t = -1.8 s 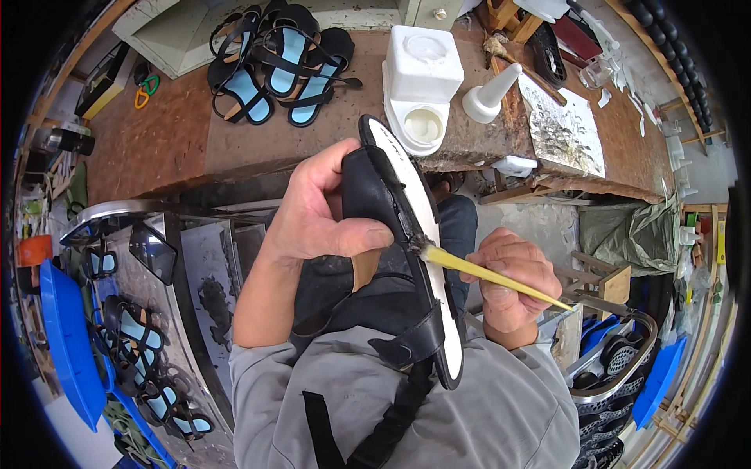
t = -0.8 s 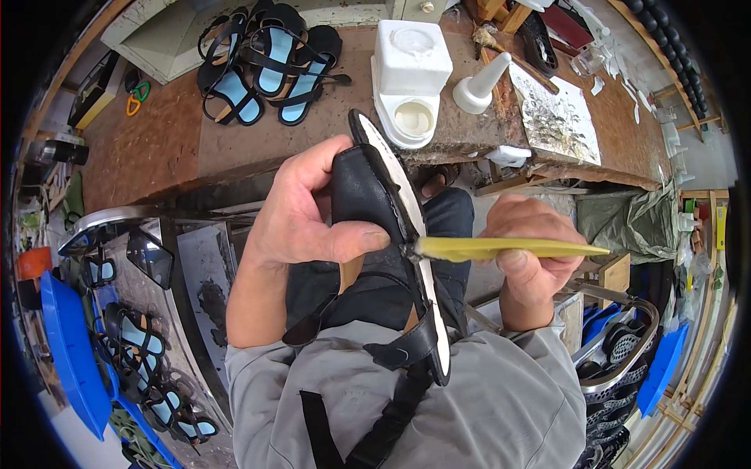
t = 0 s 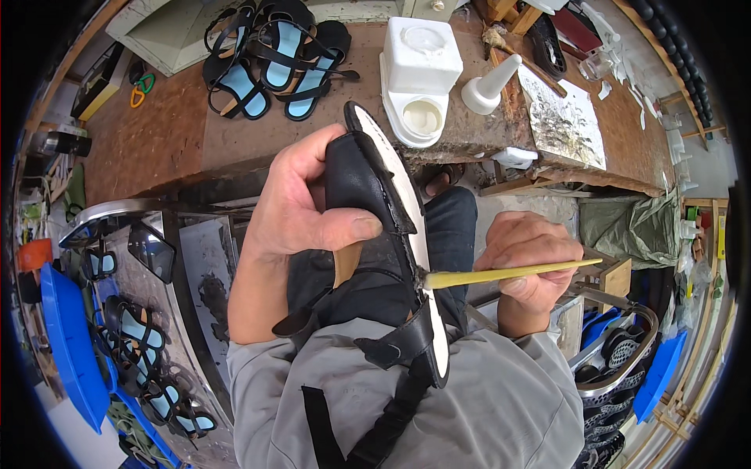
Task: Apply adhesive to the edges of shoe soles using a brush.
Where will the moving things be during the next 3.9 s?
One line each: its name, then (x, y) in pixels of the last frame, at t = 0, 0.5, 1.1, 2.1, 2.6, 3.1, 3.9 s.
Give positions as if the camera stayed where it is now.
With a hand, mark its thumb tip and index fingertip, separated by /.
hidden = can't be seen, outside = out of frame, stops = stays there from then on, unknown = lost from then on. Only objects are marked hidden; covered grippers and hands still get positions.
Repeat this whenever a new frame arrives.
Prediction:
yellow-handled glue brush: (507, 273) (509, 262) (463, 183) (445, 221) (421, 227) (408, 205) (452, 130)
black sandal with white underside: (397, 242) (400, 244) (371, 227) (323, 93) (293, 123) (307, 114) (340, 141)
left hand: (377, 231)/(378, 158) (379, 233)/(380, 161) (323, 259)/(339, 137) (272, 233)/(195, 198) (329, 208)/(323, 132) (327, 172)/(331, 170) (344, 183)/(346, 189)
right hand: (500, 292)/(498, 266) (506, 276)/(499, 249) (460, 175)/(454, 141) (424, 188)/(410, 201) (398, 194)/(379, 204) (387, 176)/(376, 192) (446, 128)/(444, 131)

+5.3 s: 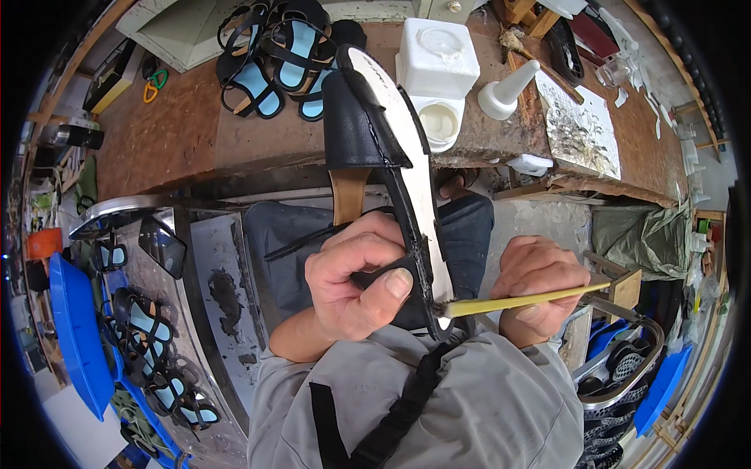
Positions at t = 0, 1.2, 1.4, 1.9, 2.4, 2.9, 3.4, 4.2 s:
yellow-handled glue brush: (520, 300) (501, 216) (482, 238) (514, 182) (630, 105) (656, 128) (620, 112) (558, 26)
black sandal with white underside: (397, 188) (382, 136) (426, 115) (482, 33) hidden hidden hidden hidden
left hand: (407, 273)/(402, 269) (371, 246)/(358, 240) (401, 202)/(403, 193) (453, 172)/(458, 165) unknown
right hand: (508, 309)/(512, 289) (492, 195)/(473, 207) (459, 224)/(447, 225) (502, 161)/(483, 179) (628, 70)/(606, 72) (656, 94)/(637, 92) (639, 99)/(618, 89) (571, 27)/(551, 33)

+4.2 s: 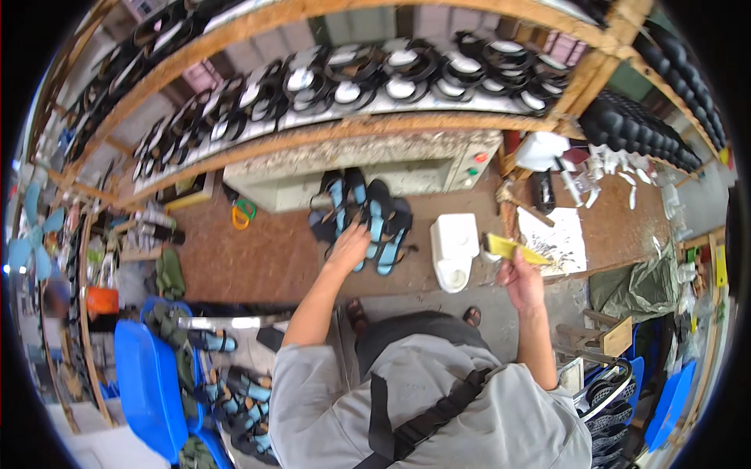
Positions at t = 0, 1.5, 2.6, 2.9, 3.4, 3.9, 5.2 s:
yellow-handled glue brush: (514, 250) (408, 201) (472, 284) (472, 285) (460, 315) (462, 334) (462, 364)
black sandal with blue-printed white underside: (374, 217) (423, 304) (397, 329) (400, 328) (424, 333) (431, 340) (428, 333)
left hand: (364, 243)/(367, 238) (415, 275)/(438, 285) (390, 309)/(406, 301) (393, 305)/(411, 301) (413, 312)/(428, 303) (416, 325)/(434, 319) (409, 333)/(433, 332)
right hand: (521, 249)/(510, 255) (401, 209)/(400, 186) (466, 286)/(467, 282) (465, 285)/(465, 282) (457, 316)/(457, 309) (456, 338)/(459, 330) (454, 366)/(458, 360)

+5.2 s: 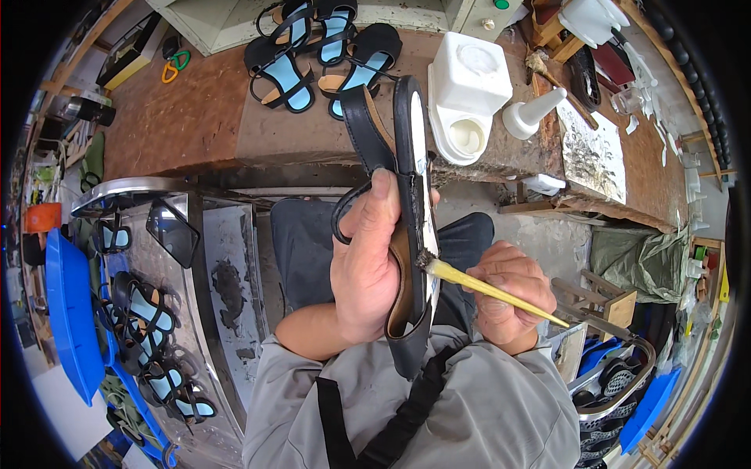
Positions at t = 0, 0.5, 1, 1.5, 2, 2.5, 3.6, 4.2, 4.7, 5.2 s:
yellow-handled glue brush: (493, 292) (495, 323) (517, 312) (521, 275) (525, 232) (461, 262) (496, 214) (505, 230) (501, 255) (547, 224)
black sandal with blue-printed white underside: (408, 225) (413, 228) (421, 232) (423, 237) (424, 249) (333, 158) (422, 118) (420, 124) (394, 180) (388, 208)
left hand: (365, 175)/(431, 192) (377, 178)/(424, 166) (395, 181)/(434, 163) (389, 185)/(440, 182) (384, 190)/(448, 199) (226, 124)/(285, 68) (225, 277)/(292, 175) (291, 216)/(261, 169) (450, 312)/(448, 279) (441, 327)/(412, 311)
right hand: (472, 293)/(488, 280) (478, 324)/(491, 305) (508, 328)/(511, 307) (502, 279)/(515, 260) (503, 237)/(515, 218) (458, 233)/(442, 241) (500, 191)/(474, 175) (503, 212)/(483, 206) (492, 245)/(466, 231) (569, 215)/(543, 203)

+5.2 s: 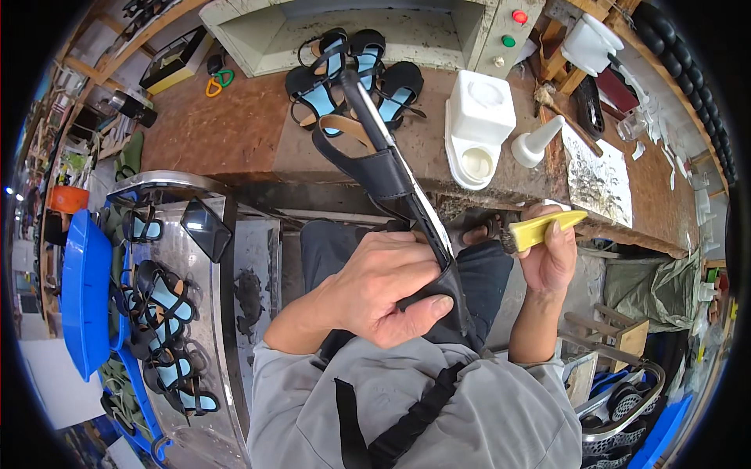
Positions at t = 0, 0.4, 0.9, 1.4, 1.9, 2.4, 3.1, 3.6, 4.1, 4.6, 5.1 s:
yellow-handled glue brush: (542, 230) (537, 220) (499, 180) (515, 188) (496, 262) (497, 320) (517, 314) (505, 350) (506, 328) (504, 291) (518, 209)
black sandal with blue-printed white underside: (405, 202) (390, 202) (386, 180) (412, 168) (407, 203) (410, 219) (420, 227) (414, 217) (403, 221) (421, 221) (363, 243)
left hand: (444, 304)/(420, 290) (405, 269)/(403, 260) (396, 218)/(396, 220) (413, 218)/(422, 217) (409, 275)/(418, 263) (409, 293)/(422, 279) (412, 313)/(417, 301) (407, 310)/(397, 298) (405, 280)/(410, 272) (400, 287)/(418, 273) (288, 261)/(307, 271)
right hand: (561, 221)/(538, 212) (541, 224)/(533, 202) (491, 180)/(490, 177) (516, 186)/(510, 180) (480, 268)/(487, 249) (479, 322)/(492, 305) (505, 323)/(507, 309) (497, 352)/(496, 335) (490, 339)/(500, 319) (494, 310)/(495, 287) (519, 186)/(504, 200)

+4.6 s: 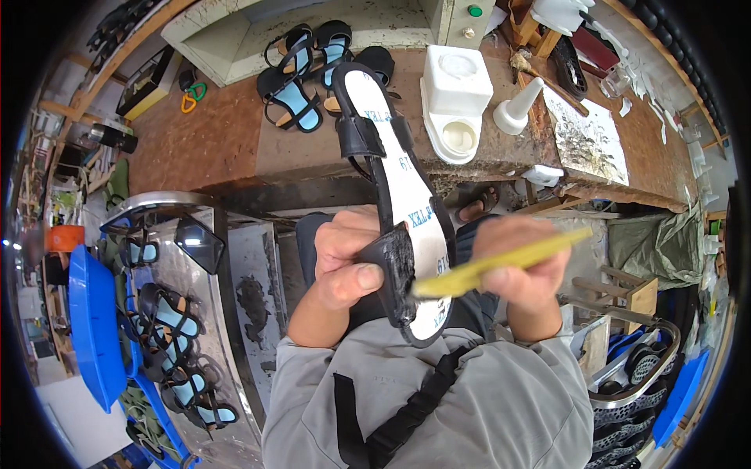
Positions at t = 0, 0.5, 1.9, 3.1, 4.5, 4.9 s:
yellow-handled glue brush: (495, 265) (502, 178) (482, 149) (502, 205) (500, 214) (498, 247)
black sandal with blue-printed white underside: (397, 204) (345, 235) (383, 185) (422, 213) (417, 231) (421, 229)
left hand: (382, 275)/(402, 258) (272, 265)/(293, 272) (355, 176)/(373, 164) (406, 223)/(432, 187) (395, 241)/(410, 169) (402, 222)/(409, 160)
right hand: (486, 287)/(485, 262) (499, 154)/(486, 169) (472, 150)/(471, 150) (487, 214)/(493, 196) (492, 217)/(488, 211) (482, 252)/(490, 234)

